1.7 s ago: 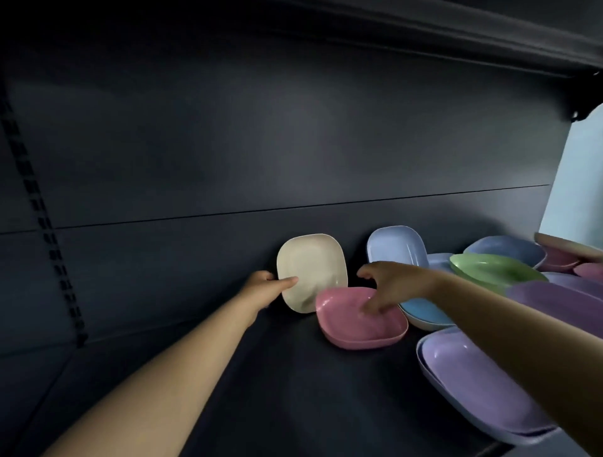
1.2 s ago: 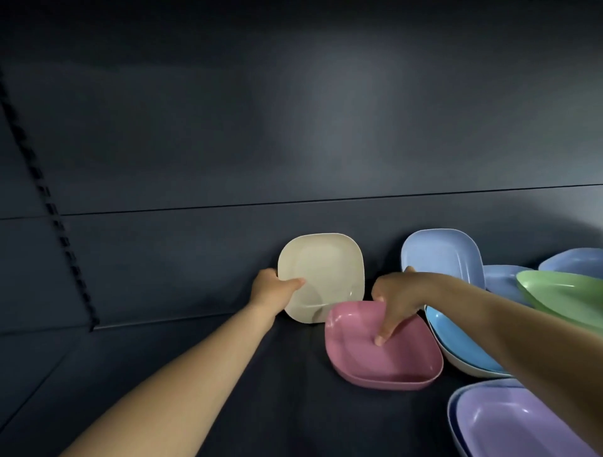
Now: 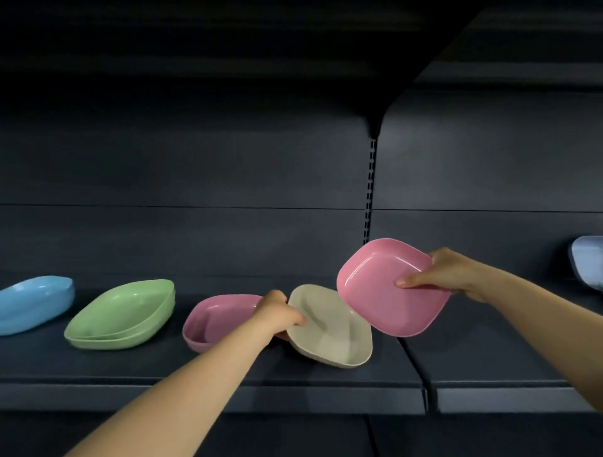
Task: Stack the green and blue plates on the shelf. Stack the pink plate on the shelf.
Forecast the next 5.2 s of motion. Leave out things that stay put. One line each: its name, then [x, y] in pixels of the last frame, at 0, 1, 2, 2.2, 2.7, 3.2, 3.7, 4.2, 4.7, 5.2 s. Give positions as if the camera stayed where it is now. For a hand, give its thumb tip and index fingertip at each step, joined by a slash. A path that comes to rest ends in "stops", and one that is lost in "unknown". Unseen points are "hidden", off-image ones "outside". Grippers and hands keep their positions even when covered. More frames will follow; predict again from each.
cream square plate: [329, 326] [333, 338] stops
pink square plate: [394, 286] [234, 301] [223, 322] [230, 317] stops
left hand: [303, 322]/[292, 314] [207, 307]/[207, 302] [205, 331]/[198, 296] [217, 308]/[209, 276] [448, 298]/[437, 276] outside outside outside outside outside
right hand: [397, 288]/[402, 281] [251, 313]/[267, 302] [243, 339]/[257, 305] [246, 312]/[267, 278] [556, 327]/[551, 293] outside outside outside outside outside

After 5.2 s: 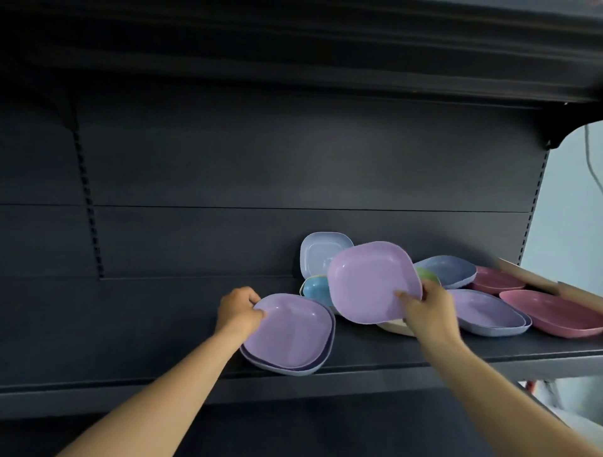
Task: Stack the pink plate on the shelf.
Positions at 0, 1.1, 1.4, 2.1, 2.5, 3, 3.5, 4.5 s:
purple square plate: [374, 282] [323, 288] [325, 288] [323, 285] [158, 264] outside outside outside
purple square plate: [287, 330] [244, 325] [242, 317] [194, 283] [49, 286] outside outside outside
periwinkle square plate: [290, 369] [226, 319] stops
left hand: [259, 311]/[260, 307] [216, 338]/[210, 310] [208, 319]/[206, 317] [169, 287]/[168, 284] [37, 293]/[30, 290] outside outside outside
right hand: [399, 291]/[401, 297] [342, 299]/[346, 297] [343, 299]/[347, 297] [342, 299]/[347, 297] [202, 276]/[211, 271] outside outside outside

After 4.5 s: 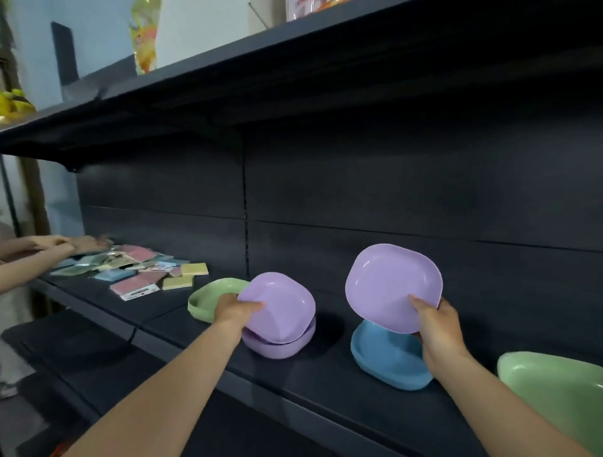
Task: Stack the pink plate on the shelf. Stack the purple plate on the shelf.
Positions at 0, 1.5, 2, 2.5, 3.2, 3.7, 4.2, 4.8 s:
purple square plate: [394, 287] [282, 325] [282, 333] stops
purple square plate: [276, 307] [277, 350] hidden hidden hidden hidden hidden hidden
left hand: [262, 302]/[246, 301] [259, 329]/[267, 311] [265, 313]/[262, 297] [539, 374]/[523, 327] unknown
right hand: [411, 296]/[415, 287] [293, 343]/[321, 310] [304, 327]/[329, 304] outside unknown

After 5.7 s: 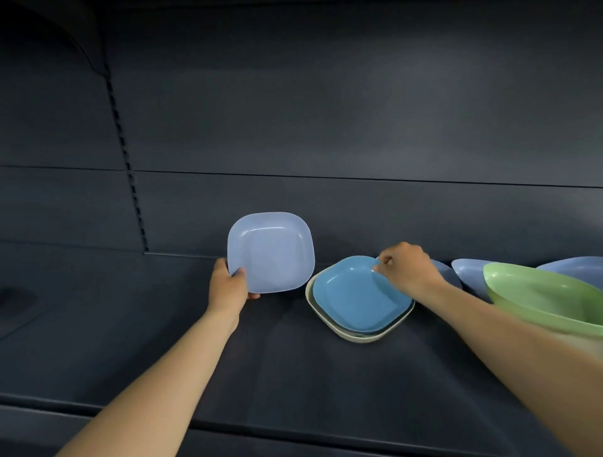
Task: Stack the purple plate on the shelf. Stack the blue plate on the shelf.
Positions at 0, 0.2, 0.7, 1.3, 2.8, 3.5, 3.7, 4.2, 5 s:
periwinkle square plate: [270, 253] [260, 244] [178, 243] outside outside outside outside outside outside
bright blue square plate: [362, 294] [367, 285] [293, 247] outside outside outside outside outside outside
left hand: [240, 270]/[242, 258] [241, 265]/[233, 255] [170, 267]/[164, 257] outside outside outside outside outside outside
right hand: [378, 263]/[385, 274] [387, 244]/[387, 253] [299, 234]/[308, 241] outside/[3, 265] outside outside outside outside outside

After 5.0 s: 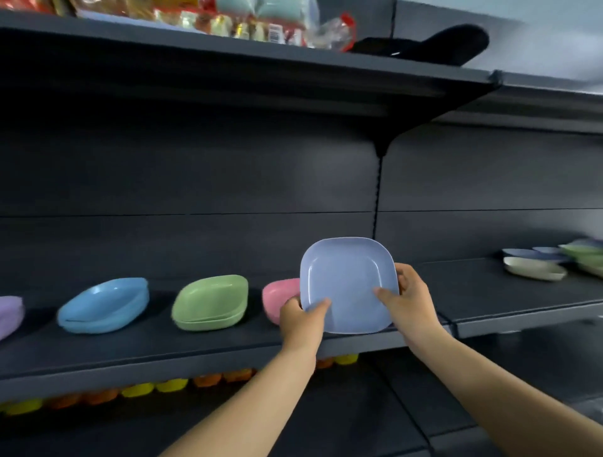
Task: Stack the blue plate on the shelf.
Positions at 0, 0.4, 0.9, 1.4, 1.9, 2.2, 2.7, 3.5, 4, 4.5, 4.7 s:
periwinkle square plate: [349, 285] [482, 299] [447, 278] [427, 280] stops
cream square plate: [534, 269] [534, 269] [534, 269] [534, 269] [534, 269] [534, 269] [534, 269] [537, 268] [513, 247] [395, 282] [371, 295]
left hand: [325, 298]/[320, 294] [456, 310]/[446, 304] [430, 287]/[426, 278] [417, 291]/[405, 278] [417, 291]/[400, 283] [418, 289]/[400, 282] [438, 276]/[400, 271] [528, 259]/[496, 252] [497, 246]/[490, 241] [376, 279]/[370, 274] [354, 295]/[351, 291]
right hand: [378, 287]/[381, 268] [512, 305]/[517, 290] [467, 282]/[466, 274] [444, 283]/[438, 277] [444, 285]/[439, 283] [440, 287]/[434, 285] [463, 275]/[459, 273] [553, 266]/[553, 268] [518, 236]/[522, 227] [397, 269]/[394, 256] [376, 286]/[371, 281]

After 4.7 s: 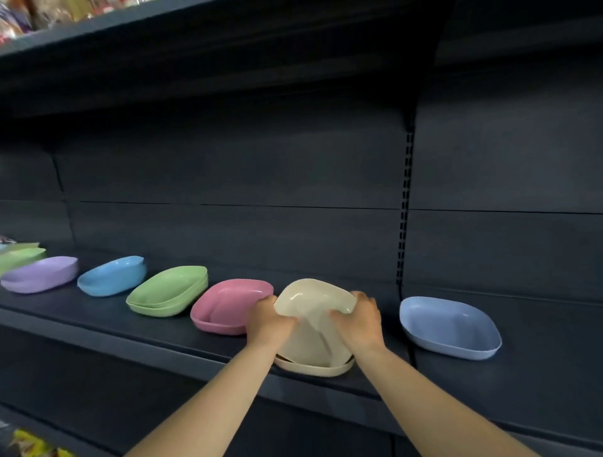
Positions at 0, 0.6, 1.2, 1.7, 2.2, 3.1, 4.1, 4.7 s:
cream square plate: [315, 323] [333, 326] stops
periwinkle square plate: outside outside outside outside outside [489, 301] [475, 323] [463, 332]
green square plate: outside outside outside outside outside [585, 295] [561, 293] [399, 258]
left hand: [297, 317]/[290, 310] [330, 307]/[316, 274] outside outside outside [464, 294]/[441, 295] [435, 313]/[421, 300] [384, 260]/[379, 252]
right hand: [334, 312]/[337, 304] [372, 314]/[383, 287] outside outside outside outside [583, 315]/[580, 304] [419, 267]/[424, 251]

